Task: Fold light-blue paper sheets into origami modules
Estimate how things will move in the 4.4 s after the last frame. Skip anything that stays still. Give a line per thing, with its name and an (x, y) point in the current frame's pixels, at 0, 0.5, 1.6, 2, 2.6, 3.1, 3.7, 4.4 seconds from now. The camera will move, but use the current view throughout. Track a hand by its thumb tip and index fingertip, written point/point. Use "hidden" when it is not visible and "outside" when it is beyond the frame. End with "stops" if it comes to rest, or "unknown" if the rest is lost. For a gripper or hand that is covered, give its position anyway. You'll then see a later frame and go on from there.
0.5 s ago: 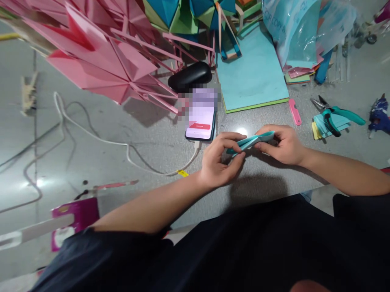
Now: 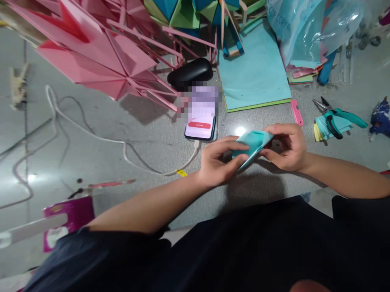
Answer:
light-blue folded paper: (252, 147) (248, 148) (246, 145) (242, 147) (244, 152) (259, 170) (255, 142) (260, 141)
left hand: (249, 157)/(250, 152) (250, 158)/(245, 145) (243, 150)/(245, 151) (246, 151)/(245, 153) (246, 153)/(245, 149) (248, 175)/(266, 160) (243, 150)/(239, 140) (246, 156)/(246, 149)
right hand: (258, 154)/(266, 134) (260, 150)/(251, 145) (257, 142)/(256, 141) (254, 143)/(252, 145) (253, 145)/(254, 149) (251, 147)/(255, 148) (269, 155)/(261, 126) (254, 148)/(264, 129)

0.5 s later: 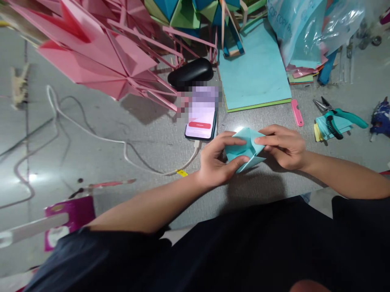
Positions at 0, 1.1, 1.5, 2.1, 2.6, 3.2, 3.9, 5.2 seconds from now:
light-blue folded paper: (249, 148) (246, 145) (242, 147) (244, 152) (260, 170) (255, 142) (260, 141) (246, 146)
left hand: (250, 158)/(245, 145) (243, 150)/(246, 151) (246, 151)/(246, 153) (246, 153)/(245, 149) (248, 175)/(266, 160) (243, 150)/(239, 140) (246, 156)/(246, 149) (245, 154)/(246, 147)
right hand: (260, 150)/(251, 146) (258, 142)/(256, 141) (254, 143)/(253, 145) (253, 145)/(254, 150) (251, 147)/(255, 148) (269, 156)/(262, 126) (255, 148)/(264, 129) (255, 148)/(259, 145)

